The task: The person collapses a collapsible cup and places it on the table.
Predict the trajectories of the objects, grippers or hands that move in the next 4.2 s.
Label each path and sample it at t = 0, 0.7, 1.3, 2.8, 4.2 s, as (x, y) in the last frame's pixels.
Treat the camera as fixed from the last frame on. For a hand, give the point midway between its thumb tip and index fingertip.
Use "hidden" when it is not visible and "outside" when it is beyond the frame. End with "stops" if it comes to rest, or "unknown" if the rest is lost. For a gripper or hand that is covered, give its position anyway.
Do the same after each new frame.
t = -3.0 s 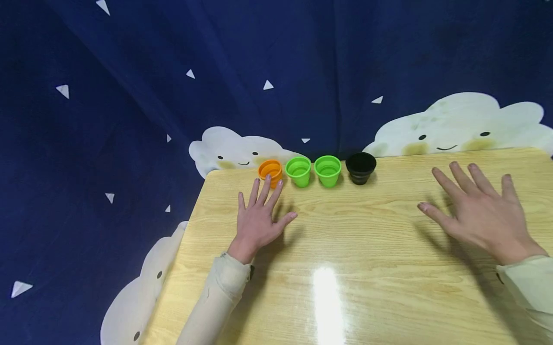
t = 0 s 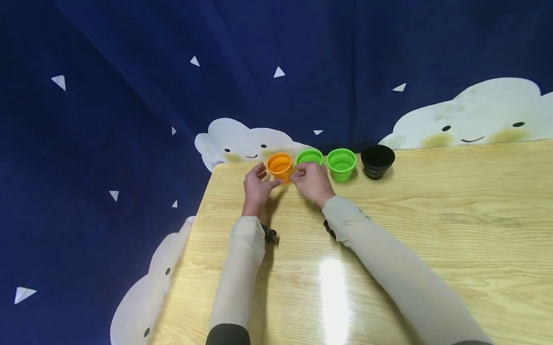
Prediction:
orange collapsible cup: (280, 167) (279, 165) (275, 163) (328, 166) (356, 169)
left hand: (275, 171) (278, 168) (276, 166) (322, 168) (349, 175)
right hand: (295, 172) (287, 174) (283, 168) (343, 166) (372, 176)

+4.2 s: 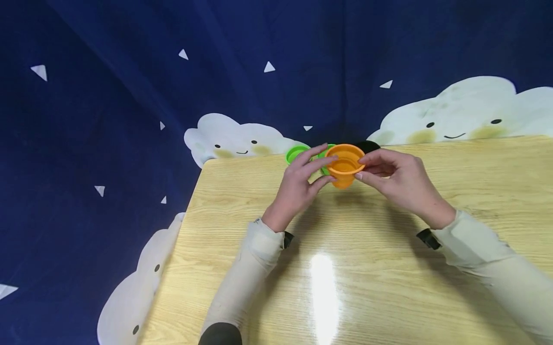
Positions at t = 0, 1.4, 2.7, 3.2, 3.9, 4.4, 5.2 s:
orange collapsible cup: (345, 164) (348, 178) (363, 174) (359, 176) (350, 173) (347, 171) (354, 169)
left hand: (338, 169) (340, 178) (350, 184) (350, 190) (342, 180) (339, 175) (353, 182)

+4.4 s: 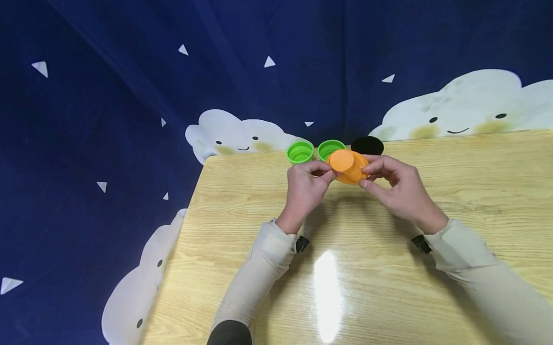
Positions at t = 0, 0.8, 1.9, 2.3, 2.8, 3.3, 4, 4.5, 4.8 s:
left hand: (340, 171) (354, 178) (344, 178) (341, 178) (341, 173) (342, 173) (340, 169) (344, 170) (347, 166)
right hand: (364, 176) (367, 174) (361, 174) (365, 173) (368, 166) (367, 165) (365, 164) (368, 162) (369, 158)

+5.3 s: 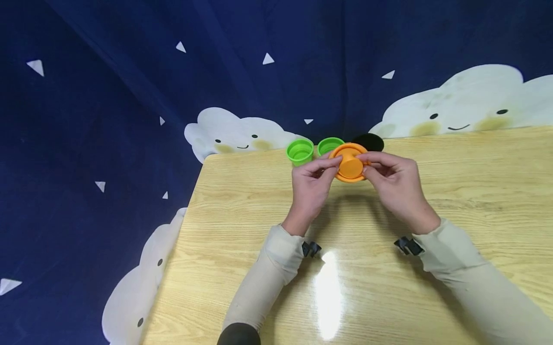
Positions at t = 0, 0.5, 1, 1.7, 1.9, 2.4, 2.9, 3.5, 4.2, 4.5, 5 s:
left hand: (342, 161) (346, 159) (344, 160) (342, 159) (338, 156) (337, 154) (334, 153) (337, 156) (334, 158) (337, 161) (339, 165)

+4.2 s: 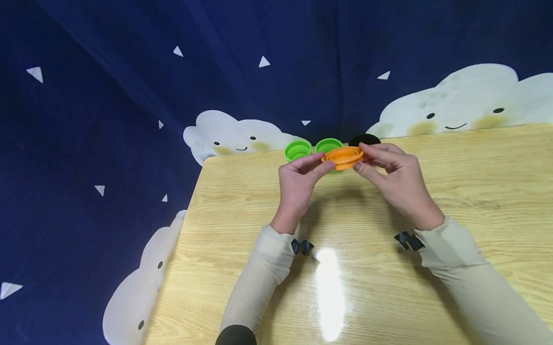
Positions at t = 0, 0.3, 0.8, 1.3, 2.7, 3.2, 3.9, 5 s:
orange collapsible cup: (343, 158) (344, 159) (344, 161) (340, 164) (276, 175) (269, 174) (274, 167) (275, 166)
left hand: (331, 159) (334, 162) (336, 165) (333, 169) (273, 181) (268, 180) (273, 172) (270, 169)
right hand: (359, 156) (359, 160) (356, 165) (350, 169) (284, 178) (277, 177) (279, 168) (278, 170)

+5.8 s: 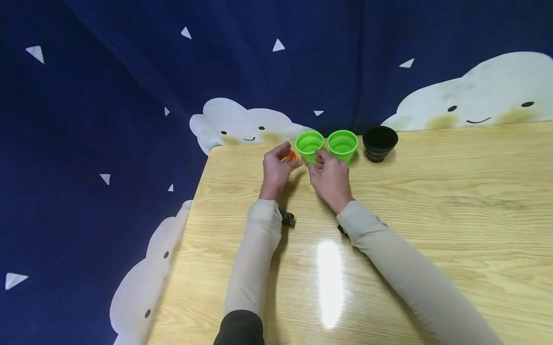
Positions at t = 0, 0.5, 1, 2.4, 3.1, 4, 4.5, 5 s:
green collapsible cup: (309, 147) (310, 147) (308, 145) (352, 159) (389, 166) (397, 176) (398, 178) (398, 186)
left hand: (297, 153) (304, 146) (304, 146) (337, 164) (378, 173) (383, 173) (384, 179) (381, 178)
right hand: (313, 158) (315, 155) (316, 148) (367, 158) (407, 169) (412, 172) (414, 179) (417, 181)

